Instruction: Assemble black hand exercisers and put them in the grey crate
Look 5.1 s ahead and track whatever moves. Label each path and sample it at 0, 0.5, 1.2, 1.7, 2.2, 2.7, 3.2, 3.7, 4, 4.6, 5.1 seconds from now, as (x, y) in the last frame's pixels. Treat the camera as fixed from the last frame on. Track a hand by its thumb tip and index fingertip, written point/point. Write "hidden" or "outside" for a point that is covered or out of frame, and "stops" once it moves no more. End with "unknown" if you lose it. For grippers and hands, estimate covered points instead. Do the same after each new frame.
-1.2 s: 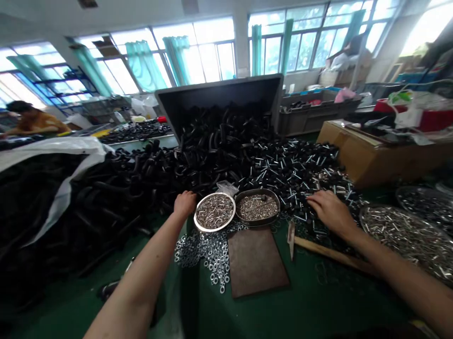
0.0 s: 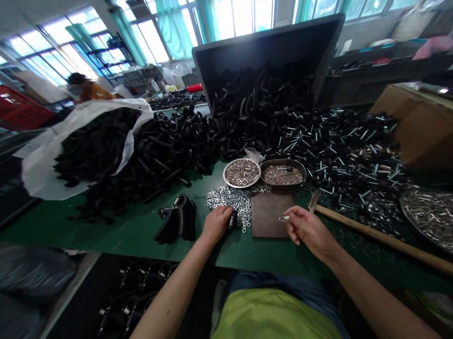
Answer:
black slotted exerciser handle: (230, 221) (242, 229) (260, 237) (275, 240) (270, 242) (283, 249) (271, 242) (265, 239) (266, 235) (265, 232) (264, 229)
small metal spring: (285, 218) (273, 230) (279, 222) (282, 223) (276, 218) (289, 222) (281, 221) (256, 213) (263, 213) (260, 211) (257, 208)
adjusting screw with black knob: hidden hidden hidden hidden hidden hidden (331, 191) (306, 204) (277, 226) (277, 227) (272, 225)
left hand: (227, 216)/(234, 213) (264, 229)/(260, 224) (275, 235)/(271, 234) (290, 240)/(285, 236) (276, 226)/(281, 237) (283, 226)/(291, 246) (274, 223)/(281, 238) (258, 217)/(262, 224) (265, 220)/(268, 222) unknown
right hand: (290, 214)/(287, 217) (276, 233)/(277, 231) (280, 224)/(277, 219) (280, 225)/(276, 222) (338, 246)/(339, 250) (290, 232)/(289, 233) (329, 198)/(327, 197) (315, 206)/(311, 203) (284, 233)/(275, 232) (276, 228)/(273, 232) (272, 224)/(269, 219)

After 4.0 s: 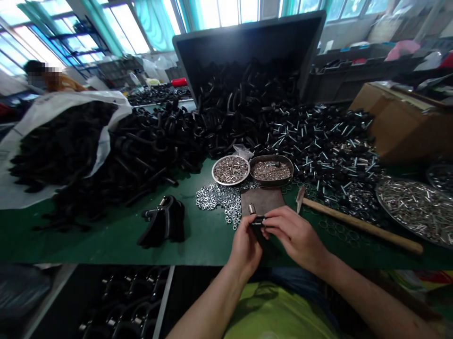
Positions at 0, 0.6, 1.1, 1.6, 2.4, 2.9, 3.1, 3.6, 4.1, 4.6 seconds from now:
black slotted exerciser handle: (255, 231) (254, 227) (252, 224) (252, 216) (259, 219) stops
small metal spring: (251, 209) (248, 207) (245, 205) (257, 202) (265, 205) (265, 205) hidden hidden hidden (266, 206)
right hand: (272, 227)/(263, 227) (264, 222)/(262, 227) (260, 219)/(258, 215) (250, 186)/(252, 193) (231, 172)/(230, 172) (244, 170)/(241, 170) (259, 202)/(253, 200) (265, 202)/(263, 203) (261, 210)/(260, 211) (278, 174)/(278, 174)

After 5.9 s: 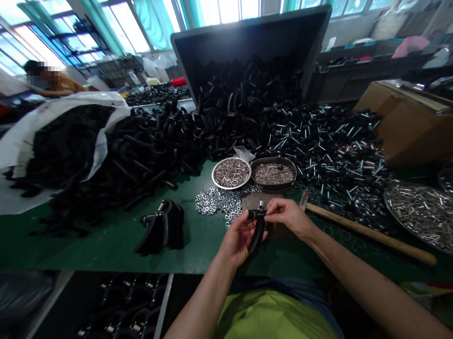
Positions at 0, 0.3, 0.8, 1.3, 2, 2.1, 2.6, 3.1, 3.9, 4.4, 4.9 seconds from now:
wooden-handled hammer: (362, 231) (362, 231) (358, 228) (315, 213) (350, 230) (343, 229) (357, 235) stops
black slotted exerciser handle: (257, 232) (255, 218) (260, 226) (260, 225) (256, 220) (256, 216) (287, 241) (285, 243) (274, 253) (271, 255) (270, 253)
black hooked exerciser handle: hidden hidden hidden hidden hidden hidden hidden (157, 187) (248, 231) (253, 236) (252, 237)
small metal spring: (261, 204) (263, 206) (269, 214) (269, 213) (262, 207) (261, 200) hidden hidden (267, 210) (270, 216) (265, 222)
left hand: (249, 213)/(257, 215) (267, 227)/(261, 210) (265, 239)/(259, 218) (267, 239)/(259, 219) (268, 229)/(254, 214) (270, 222)/(254, 211) (189, 176)/(187, 171) (151, 176)/(151, 175) (274, 243)/(258, 226) (276, 235)/(259, 210) (271, 248)/(252, 213)
right hand: (264, 219)/(269, 215) (266, 215)/(267, 217) (316, 215)/(321, 212) (308, 215)/(296, 204) (320, 218)/(318, 207) (310, 216)/(307, 202) (277, 216)/(276, 214) (277, 218)/(276, 218) (276, 220)/(269, 224) (280, 236)/(274, 228) (260, 227)/(268, 234)

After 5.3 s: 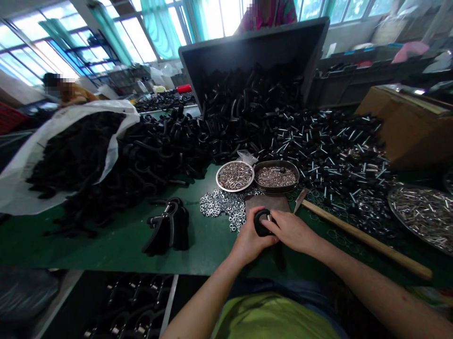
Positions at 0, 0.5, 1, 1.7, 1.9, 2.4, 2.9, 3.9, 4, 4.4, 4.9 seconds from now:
wooden-handled hammer: (357, 234) (357, 234) (357, 234) (357, 234) (357, 234) (355, 231) (313, 220) (371, 227) stops
black slotted exerciser handle: (277, 247) (273, 239) (273, 239) (273, 239) (273, 239) (273, 239) (274, 239) (256, 224) stops
black hooked exerciser handle: (260, 232) (254, 232) (254, 232) (254, 235) (254, 235) (256, 230) (256, 231) (272, 227) (273, 227) stops
small metal spring: (269, 218) (266, 214) (266, 214) (266, 214) (266, 214) (266, 213) (266, 214) (264, 209) stops
adjusting screw with black knob: (278, 226) (278, 224) (278, 224) (279, 225) (279, 225) (280, 225) (281, 225) (250, 212) stops
left hand: (276, 240)/(263, 210) (227, 182)/(227, 182) (226, 178)/(225, 180) (261, 218)/(260, 220) (263, 219)/(262, 221) (264, 220)/(263, 222) (267, 225)/(265, 221) (277, 237)/(275, 225) (280, 240)/(276, 226) (266, 185)/(266, 185) (276, 180)/(275, 180)
right hand: (265, 221)/(270, 226) (244, 178)/(244, 180) (244, 175)/(240, 174) (266, 205)/(260, 205) (266, 209)/(262, 208) (323, 215)/(327, 215) (310, 216)/(297, 207) (296, 185)/(293, 185) (287, 178)/(288, 181) (281, 179)/(283, 179) (293, 172)/(286, 170)

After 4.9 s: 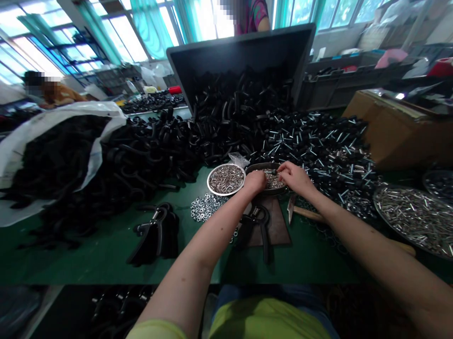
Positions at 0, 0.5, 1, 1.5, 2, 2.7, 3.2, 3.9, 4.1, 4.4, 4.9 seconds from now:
wooden-handled hammer: (319, 218) (319, 218) (319, 218) (344, 229) (316, 213) (300, 223) (296, 237) (321, 235) (326, 234) (334, 234) (345, 240)
black slotted exerciser handle: (248, 227) (248, 227) (245, 231) (248, 227) (247, 229) (248, 230) (247, 225) (151, 224) (147, 236) (138, 237) (138, 237)
black hooked exerciser handle: (265, 233) (265, 233) (265, 233) (265, 233) (265, 233) (266, 234) (265, 237) (165, 225) (155, 233) stops
small metal spring: (256, 212) (256, 212) (256, 212) (257, 211) (258, 211) hidden hidden (157, 205) (150, 214) stops
adjusting screw with black knob: (241, 217) (241, 217) hidden hidden hidden hidden hidden (140, 220) (134, 229) stops
left hand: (267, 183)/(266, 183) (250, 187)/(247, 191) (244, 214)/(240, 215) (259, 222)/(257, 222) (259, 222)/(258, 220) (259, 223)/(252, 215) (249, 236)/(246, 233) (156, 227)/(149, 233) (145, 229)/(137, 234) (203, 169)/(200, 168) (209, 153)/(209, 157)
right hand: (283, 174)/(277, 172) (261, 205)/(260, 205) (260, 206)/(259, 207) (308, 217)/(308, 211) (313, 208)/(304, 204) (288, 221)/(280, 208) (290, 237)/(280, 224) unknown

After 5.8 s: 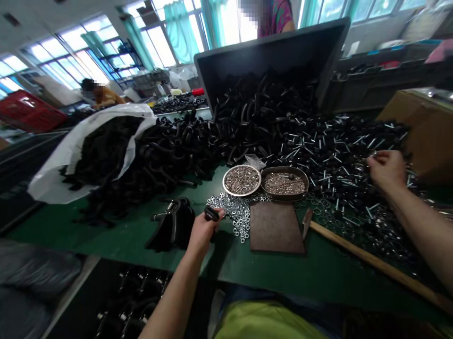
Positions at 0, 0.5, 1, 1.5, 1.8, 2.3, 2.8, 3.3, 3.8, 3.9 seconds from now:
black slotted exerciser handle: (211, 215) (234, 244) (236, 242) (246, 251) (247, 252) (256, 264) (268, 263) (269, 262) (262, 266) (260, 259)
small metal spring: (371, 159) (295, 227) (285, 242) (280, 254) (277, 249) (279, 245) (277, 241) (282, 241) (273, 240) (271, 233)
left hand: (224, 213)/(223, 210) (228, 244)/(238, 237) (258, 243)/(252, 238) (271, 252)/(267, 242) (271, 252)/(268, 245) (271, 253)/(273, 251) (285, 258)/(280, 250) (291, 261)/(285, 255) (278, 260)/(275, 259) (274, 251)/(274, 249)
right hand: (365, 156)/(371, 155) (300, 226)/(299, 223) (283, 249)/(279, 233) (279, 248)/(282, 249) (276, 246)/(278, 245) (277, 241)/(277, 239) (275, 244)/(271, 239) (277, 245)/(274, 243) (299, 208)/(297, 208) (299, 205)/(298, 208)

